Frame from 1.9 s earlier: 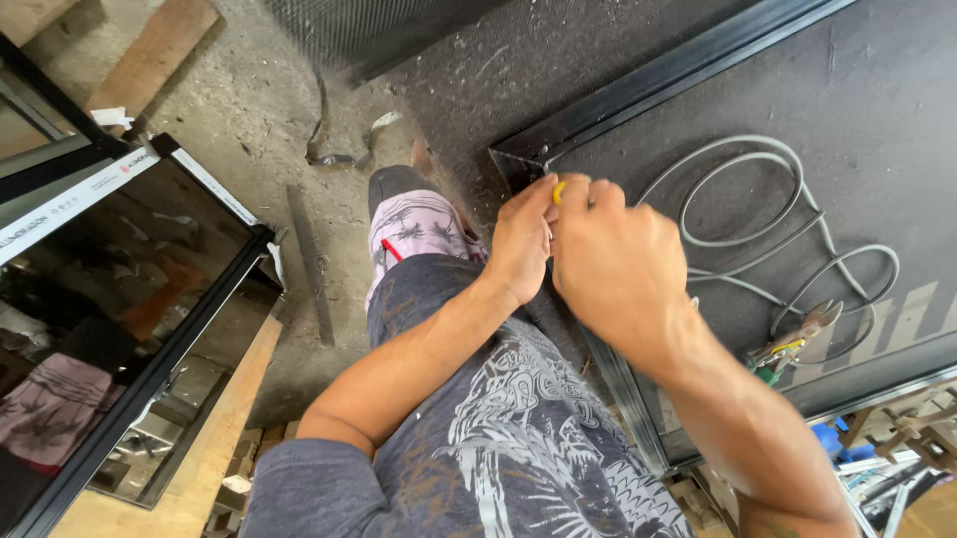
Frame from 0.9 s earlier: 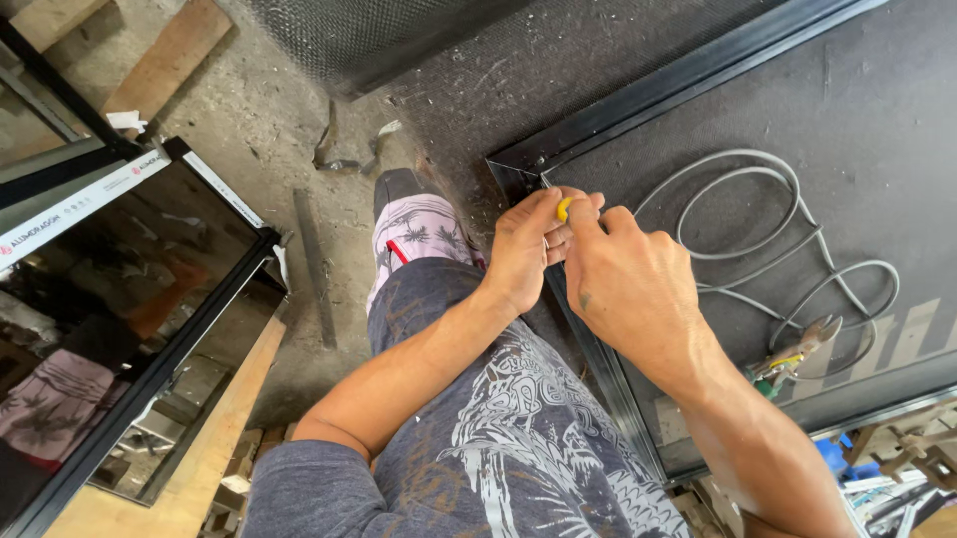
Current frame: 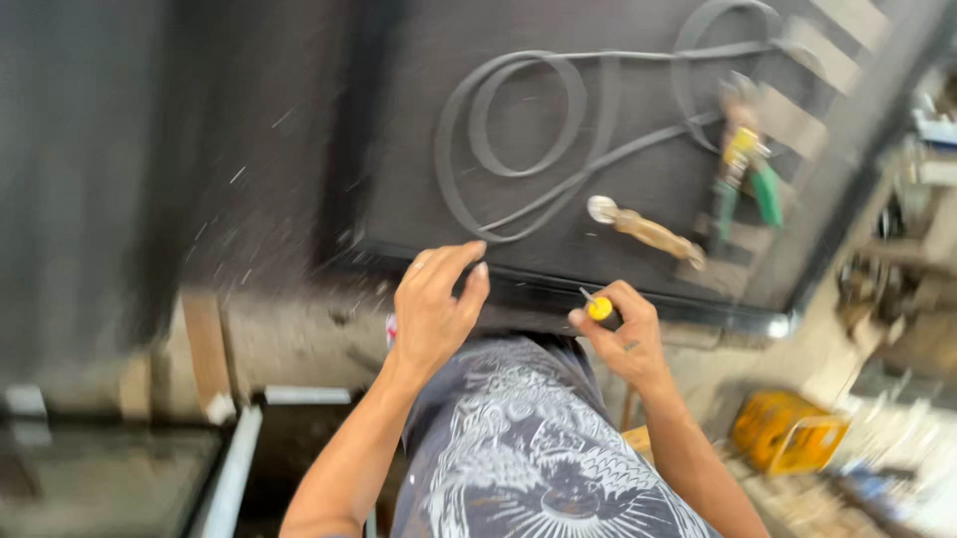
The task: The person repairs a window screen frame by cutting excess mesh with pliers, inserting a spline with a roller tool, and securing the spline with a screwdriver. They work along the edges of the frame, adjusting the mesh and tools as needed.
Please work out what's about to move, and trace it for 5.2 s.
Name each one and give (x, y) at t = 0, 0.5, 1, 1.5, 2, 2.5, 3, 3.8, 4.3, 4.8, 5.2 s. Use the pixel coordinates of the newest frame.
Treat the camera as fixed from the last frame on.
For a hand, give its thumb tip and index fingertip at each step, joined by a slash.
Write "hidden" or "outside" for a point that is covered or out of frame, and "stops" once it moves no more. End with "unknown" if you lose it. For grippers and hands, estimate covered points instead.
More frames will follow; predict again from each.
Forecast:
yellow and black screwdriver: (601, 309) (731, 222) (722, 211) (721, 207) (742, 223) (895, 382) (883, 327) (912, 16) (918, 25) stops
green-handled tin snips: (742, 161) (742, 161) (742, 161) (742, 161) (764, 175) (921, 326) (857, 315) outside outside outside outside
wooden-handled spline roller: (646, 232) (646, 232) (640, 219) (618, 200) (628, 227) (639, 219) stops
gray rubber spline cord: (591, 120) (629, 109) (629, 109) (612, 109) (620, 124) (642, 121) stops
left hand: (484, 272)/(481, 248) (626, 255)/(651, 213) (623, 210)/(635, 191) (589, 186)/(596, 172) (603, 239)/(606, 225) (781, 323)/(771, 320) (891, 335)/(871, 298) outside outside outside outside
right hand: (579, 314)/(592, 306) (725, 246)/(755, 227) (736, 232)/(753, 209) (720, 234)/(739, 205) (745, 241)/(758, 232) (897, 399)/(907, 376) (913, 358)/(918, 328) outside outside outside outside

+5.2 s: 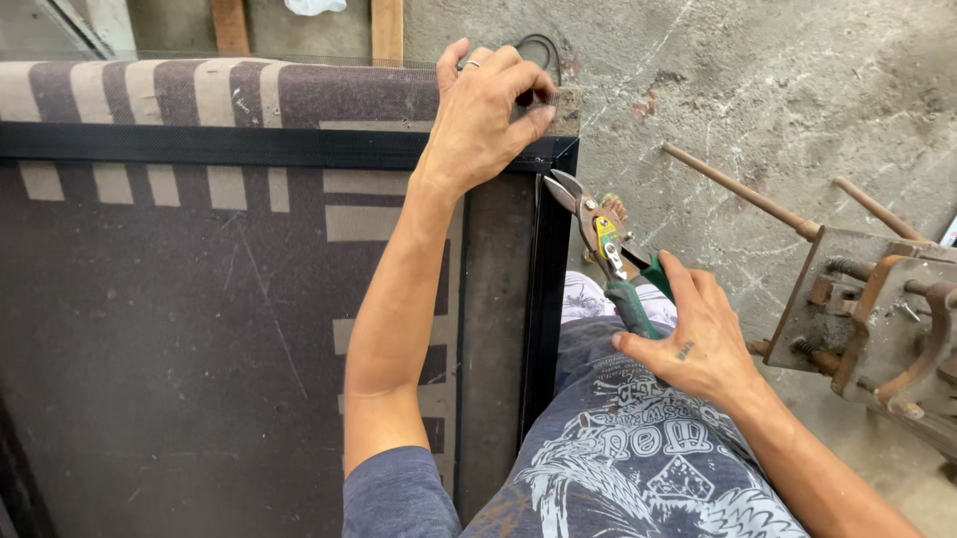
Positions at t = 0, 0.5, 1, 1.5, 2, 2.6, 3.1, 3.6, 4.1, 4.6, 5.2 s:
green-handled tin snips: (613, 254) (591, 247) (588, 242) (613, 207) (617, 173) (604, 178) (572, 175) (552, 174) (533, 175) (519, 172) (504, 165)
left hand: (549, 114)/(545, 86) (532, 121)/(528, 115) (532, 117)/(528, 112) (532, 120)/(533, 101) (466, 202)/(382, 182) (485, 203)/(387, 179) (490, 203)/(398, 171) (491, 202)/(398, 170) (490, 202)/(390, 172) (489, 203)/(388, 174) (488, 204)/(378, 184)
right hand: (621, 344)/(668, 253) (596, 337)/(651, 250) (601, 330)/(636, 254) (666, 278)/(668, 189) (688, 221)/(658, 140) (663, 229)/(652, 154) (623, 231)/(614, 153) (594, 233)/(595, 155) (573, 236)/(576, 157) (560, 234)/(562, 149) (549, 226)/(538, 142)

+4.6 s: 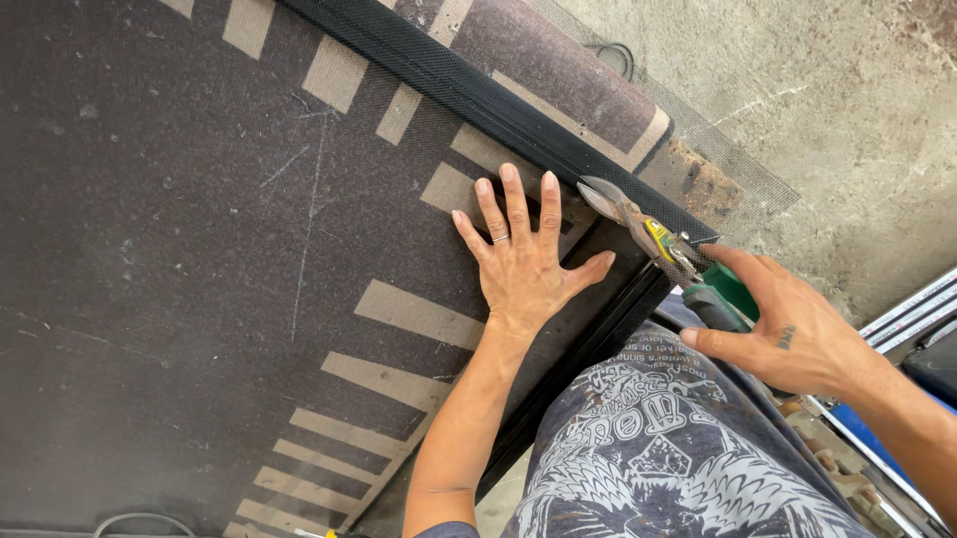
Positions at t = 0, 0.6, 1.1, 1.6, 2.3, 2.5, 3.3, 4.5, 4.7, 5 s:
green-handled tin snips: (673, 251) (662, 235) (649, 223) (641, 219) (745, 280) (752, 299) (693, 261) (628, 232) stops
left hand: (613, 254)/(545, 175) (613, 255)/(529, 180) (614, 257)/(529, 181) (613, 254)/(527, 178) (611, 249)/(525, 175) (610, 248)/(536, 178) (593, 235)/(581, 219) (493, 178)/(433, 137) (494, 178)/(434, 136) unknown
right hand: (686, 335)/(716, 249) (678, 321)/(701, 231) (667, 311)/(695, 213) (666, 301)/(683, 203) (790, 363)/(759, 310) (811, 391)/(766, 330) (717, 356)/(718, 300) (641, 332)/(655, 279) (648, 329)/(662, 275) (663, 329)/(664, 269)

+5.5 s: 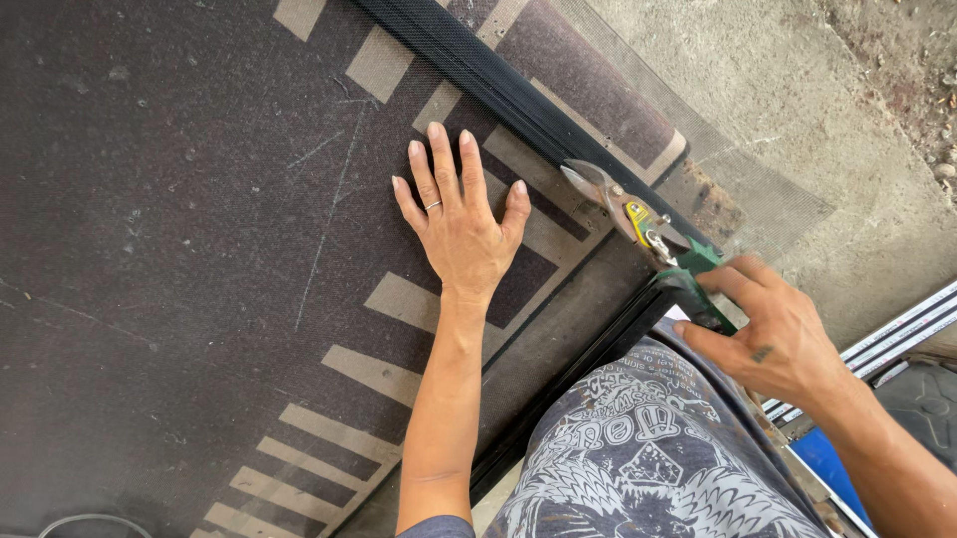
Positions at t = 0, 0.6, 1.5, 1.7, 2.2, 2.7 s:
green-handled tin snips: (650, 236) (645, 240) (637, 232) (629, 215) (627, 212) (609, 209)
right hand: (684, 331)/(700, 287) (676, 344)/(684, 289) (669, 327)/(681, 288) (659, 318)/(673, 265) (664, 311)/(675, 264) (639, 312)/(655, 257)

